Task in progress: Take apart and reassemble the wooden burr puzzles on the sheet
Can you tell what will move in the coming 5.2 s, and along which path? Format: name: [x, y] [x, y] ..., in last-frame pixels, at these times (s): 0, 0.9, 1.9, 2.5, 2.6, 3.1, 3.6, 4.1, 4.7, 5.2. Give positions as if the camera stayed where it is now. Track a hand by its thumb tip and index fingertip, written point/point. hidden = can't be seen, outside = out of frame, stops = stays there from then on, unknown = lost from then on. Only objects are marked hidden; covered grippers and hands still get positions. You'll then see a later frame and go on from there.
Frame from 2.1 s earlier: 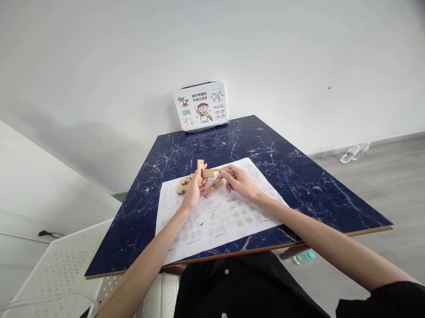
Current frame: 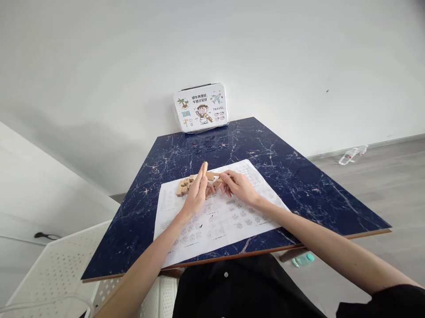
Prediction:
slotted brown wooden puzzle piece: [204, 170] [206, 171] [207, 173] [212, 176] [212, 179] [212, 177] [211, 177] [208, 177] stops
slotted brown wooden puzzle piece: [212, 176] [212, 178] [212, 178] [209, 179] [208, 178] [208, 176] [206, 177] [205, 177] [204, 180] [205, 181]
left hand: [209, 177]/[210, 167] [204, 175]/[209, 167] [207, 174]/[216, 170] [214, 178]/[223, 175] [210, 175]/[222, 174] [210, 176]/[220, 173] [203, 173]/[217, 173] [198, 171]/[213, 174] [210, 179]/[213, 175] [212, 184]/[214, 177]

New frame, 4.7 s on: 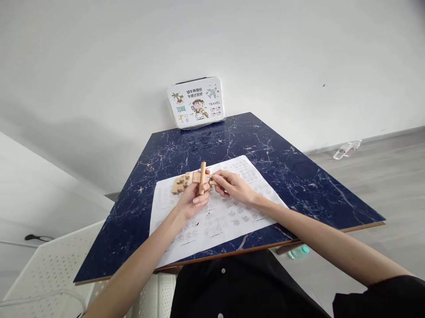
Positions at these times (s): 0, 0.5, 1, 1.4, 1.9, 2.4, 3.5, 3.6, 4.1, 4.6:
slotted brown wooden puzzle piece: [203, 177] [204, 176] [206, 177] [206, 176] [204, 177] [205, 177] [201, 168] [203, 168] [210, 174] [210, 173]
slotted brown wooden puzzle piece: [199, 178] [200, 178] [201, 179] [200, 178] [198, 178] [200, 177] [202, 175] [204, 178] [209, 181] [209, 182]
slotted brown wooden puzzle piece: [212, 184] [212, 184] [212, 184] [212, 184] [212, 184] [212, 184] [212, 184] [215, 185] [218, 174] [221, 161]
left hand: [205, 177]/[209, 172] [208, 181]/[210, 174] [208, 180]/[214, 176] [207, 181]/[213, 175] [205, 181]/[211, 175] [205, 176]/[212, 176] [197, 168]/[207, 174] [200, 170]/[205, 172] [211, 178]/[208, 176] [208, 174]/[206, 182]
right hand: [215, 176]/[212, 184] [215, 176]/[211, 184] [214, 177]/[209, 184] [214, 178]/[208, 184] [212, 179]/[205, 184] [213, 175]/[211, 185] [211, 191]/[208, 183] [212, 191]/[211, 186] [213, 189]/[215, 190] [220, 168]/[224, 176]

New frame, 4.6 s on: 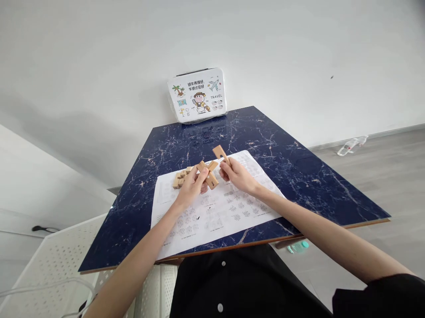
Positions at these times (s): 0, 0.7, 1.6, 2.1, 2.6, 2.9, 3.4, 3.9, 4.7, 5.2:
slotted brown wooden puzzle piece: [209, 177] [211, 179] [211, 180] [217, 180] [217, 180] [215, 181] [215, 181] [215, 181] [210, 179] [217, 179]
left hand: [208, 169]/[206, 177] [223, 192]/[211, 170] [222, 193]/[208, 166] [215, 184]/[215, 164] [219, 191]/[212, 161] [223, 193]/[211, 160] [221, 194]/[212, 161] [223, 193]/[211, 161] [221, 193]/[203, 157] [210, 180]/[210, 162]

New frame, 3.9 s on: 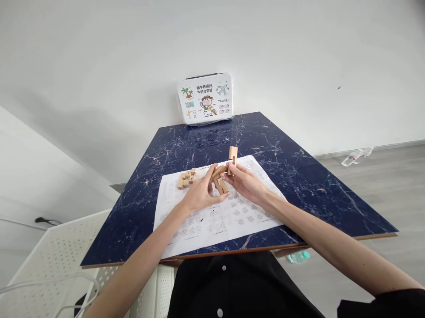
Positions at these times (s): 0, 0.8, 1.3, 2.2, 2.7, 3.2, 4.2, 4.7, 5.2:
slotted brown wooden puzzle piece: [218, 172] [214, 177] [218, 174] [216, 174] [211, 174] [209, 174] [207, 174] [208, 176] [215, 172]
slotted brown wooden puzzle piece: [220, 183] [215, 181] [221, 182] [216, 182] [215, 182] [214, 182] [211, 182] [213, 184] [216, 187]
slotted brown wooden puzzle piece: [233, 157] [231, 159] [234, 159] [237, 153] [222, 164] [221, 164] [218, 167] [218, 169] [216, 179]
left hand: [228, 196]/[217, 163] [226, 195]/[209, 159] [216, 182]/[216, 164] [224, 195]/[215, 165] [222, 191]/[214, 165] [220, 193]/[216, 164] [219, 194]/[215, 162] [219, 198]/[218, 166] [220, 201]/[219, 166]
right hand: [229, 163]/[227, 168] [227, 166]/[225, 171] [231, 163]/[231, 167] [236, 157]/[230, 160] [228, 166]/[222, 167] [228, 167]/[226, 168] [229, 167]/[227, 168] [227, 169]/[226, 171] [223, 177]/[223, 178]

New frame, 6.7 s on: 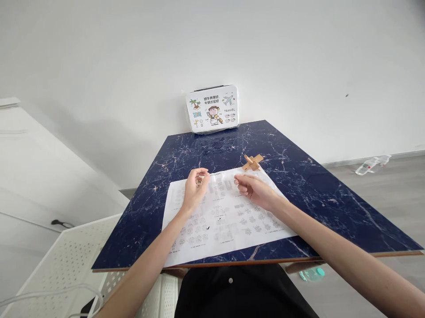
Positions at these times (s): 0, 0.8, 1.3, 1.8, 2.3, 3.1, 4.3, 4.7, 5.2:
bunch of pale notched wooden sticks: [199, 181] [193, 186] [194, 187] [194, 190] [204, 201] [206, 198] [210, 192] stops
left hand: [209, 174]/[207, 172] [197, 190]/[193, 174] [206, 195]/[203, 177] [208, 200]/[203, 180] [211, 217]/[211, 182] [208, 209]/[206, 187] [207, 193]/[210, 180] [211, 212]/[214, 191] [207, 204]/[201, 198]
right hand: [235, 175]/[239, 181] [224, 191]/[228, 196] [223, 192]/[227, 198] [223, 194]/[227, 198] [223, 194]/[227, 198] [222, 206]/[218, 203] [223, 189]/[226, 187] stops

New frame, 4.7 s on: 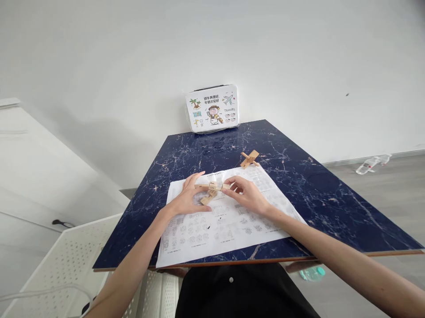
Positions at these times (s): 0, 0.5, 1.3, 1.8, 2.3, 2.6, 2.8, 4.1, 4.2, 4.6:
bunch of pale notched wooden sticks: [211, 192] [210, 191] [212, 189] [214, 197] [214, 198] [215, 200] [216, 200] [198, 179] [208, 183] [212, 188]
left hand: [211, 212]/[214, 191] [207, 203]/[201, 198] [205, 185]/[208, 185] [211, 192]/[217, 191] [211, 192]/[219, 190] [214, 195]/[221, 192] [216, 197]/[222, 192] [198, 176]/[199, 177] [206, 182]/[208, 181] [207, 184]/[209, 178]
right hand: [222, 189]/[225, 187] [223, 189]/[226, 187] [222, 191]/[222, 188] [220, 198]/[219, 194] [219, 200]/[223, 199] [219, 200]/[225, 200] [219, 199]/[227, 199] [223, 193]/[225, 197] [223, 195]/[224, 195] [223, 200]/[220, 199]

